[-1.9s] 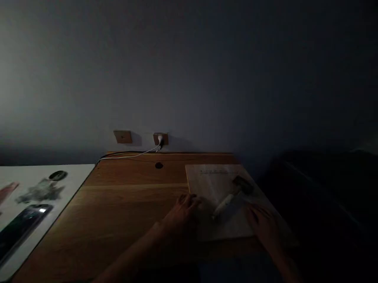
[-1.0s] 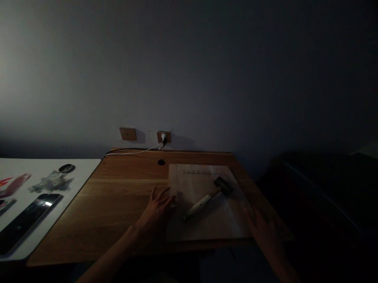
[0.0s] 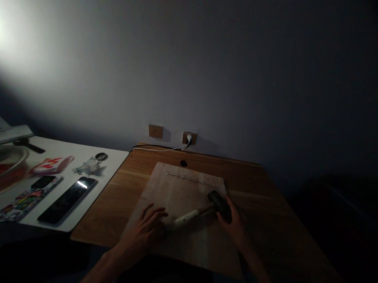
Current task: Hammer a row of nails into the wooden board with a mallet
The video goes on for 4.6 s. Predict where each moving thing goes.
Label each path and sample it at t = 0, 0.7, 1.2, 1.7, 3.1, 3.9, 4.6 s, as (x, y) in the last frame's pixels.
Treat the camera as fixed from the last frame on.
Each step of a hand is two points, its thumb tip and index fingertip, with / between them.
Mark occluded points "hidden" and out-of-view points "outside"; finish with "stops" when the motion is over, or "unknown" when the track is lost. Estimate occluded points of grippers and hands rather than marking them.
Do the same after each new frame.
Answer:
left hand: (162, 234)/(163, 232) (159, 202)/(160, 187) (164, 175)/(169, 177) (168, 168)/(168, 172) (176, 178)/(176, 178) (169, 164)/(170, 169) (167, 179)/(172, 180)
right hand: (220, 209)/(222, 196) (208, 182)/(211, 185) (206, 174)/(204, 177) (198, 177)/(201, 179) (199, 167)/(198, 174) (190, 165)/(191, 175) (169, 182)/(170, 183)

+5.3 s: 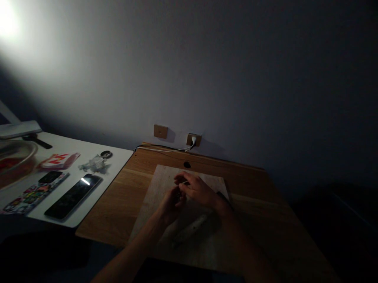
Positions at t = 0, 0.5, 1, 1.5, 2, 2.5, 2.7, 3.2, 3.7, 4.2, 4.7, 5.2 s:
light wooden board: (187, 214) (187, 214) (186, 212) (158, 202) (147, 199) (170, 206) (186, 212) (192, 217) stops
rubber mallet with pale handle: (204, 219) (204, 219) (204, 219) (204, 219) (204, 219) (204, 219) (204, 219) (204, 219) (221, 236) (239, 234) stops
small metal nail: hidden hidden hidden hidden hidden hidden hidden hidden (199, 197) (209, 192) (217, 187) (217, 188)
left hand: (182, 186)/(182, 189) (198, 208)/(199, 209) (150, 207)/(153, 201) (113, 203)/(115, 196) (109, 197)/(110, 191) (130, 208)/(133, 200) (142, 216)/(148, 208) (181, 210)/(189, 205) (193, 201)/(197, 204) (199, 203)/(205, 204) (214, 186)/(217, 188) (214, 188)/(217, 190)
right hand: (181, 185)/(173, 182) (220, 201)/(218, 198) (231, 226)/(232, 218) (196, 216)/(196, 207) (187, 216)/(187, 204) (209, 216)/(207, 210) (228, 223)/(225, 218) (222, 229)/(222, 215) (216, 227)/(214, 227) (231, 227)/(231, 217) (233, 224)/(235, 216) (233, 222)/(236, 215)

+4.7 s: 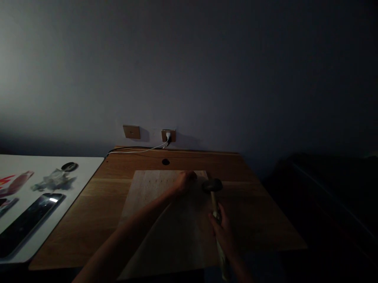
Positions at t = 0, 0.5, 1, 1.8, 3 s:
rubber mallet with pale handle: (217, 217) (217, 215) (213, 215) (211, 216) (203, 206)
right hand: (211, 211)/(214, 203) (211, 209)/(215, 201) (208, 207)/(212, 201) (207, 205)/(209, 202) (201, 196)/(203, 198)

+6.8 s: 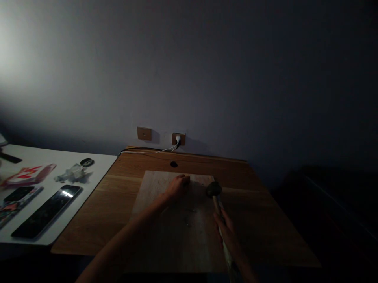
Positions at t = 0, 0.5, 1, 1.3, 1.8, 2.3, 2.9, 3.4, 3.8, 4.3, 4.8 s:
rubber mallet with pale handle: (221, 219) (220, 218) (203, 207) (203, 207) (220, 224) (220, 225) (220, 225) (214, 217) (198, 207) (204, 206) (219, 224)
left hand: (186, 185)/(188, 187) (185, 184)/(190, 181) (186, 185)/(189, 178) (184, 186)/(189, 176) (177, 216)/(179, 217) (178, 184)/(184, 181) (179, 184)/(184, 184) (179, 185)/(184, 177) (180, 185)/(183, 176) (179, 185)/(183, 177) (186, 208)/(188, 211)

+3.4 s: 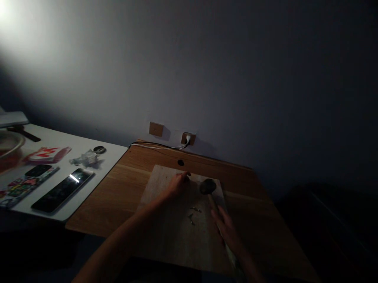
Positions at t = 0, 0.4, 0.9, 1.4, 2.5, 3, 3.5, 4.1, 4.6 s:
rubber mallet with pale handle: (219, 218) (204, 206) (210, 206) (222, 226) (222, 227) (217, 223) (198, 201) (219, 216) hidden
small metal nail: hidden hidden hidden hidden (198, 211) (198, 211) hidden hidden (196, 191)
left hand: (185, 183)/(190, 176) (186, 183)/(190, 175) (185, 183)/(190, 176) (191, 206)/(192, 209) (179, 180)/(181, 182) (179, 181)/(184, 176) (179, 180)/(184, 173) (193, 202)/(196, 198) (191, 193)/(195, 196)
right hand: (211, 208)/(211, 206) (196, 195)/(196, 199) (202, 197)/(201, 199) (215, 217)/(215, 214) (214, 218)/(214, 214) (210, 214)/(209, 211) (191, 191)/(190, 193) (210, 206)/(209, 205) unknown

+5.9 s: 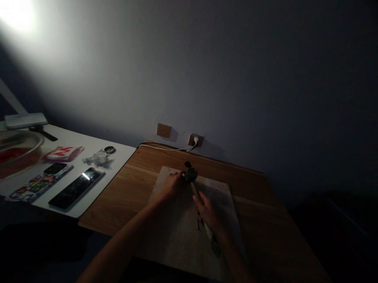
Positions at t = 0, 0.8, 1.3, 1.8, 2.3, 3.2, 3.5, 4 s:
rubber mallet with pale handle: (200, 204) (224, 223) (228, 232) (227, 230) (213, 215) (200, 201) (215, 221) (215, 227)
left hand: (181, 182)/(186, 175) (194, 199)/(200, 197) (195, 212)/(197, 214) (176, 181)/(180, 179) (177, 180)/(181, 177) (176, 181)/(181, 174) (187, 205)/(196, 205) (189, 207)/(193, 208)
right hand: (193, 194)/(192, 195) (216, 213)/(215, 216) (220, 220)/(218, 218) (220, 220)/(217, 217) (205, 206)/(203, 206) (192, 191)/(192, 193) (208, 211)/(206, 210) (208, 218)/(207, 214)

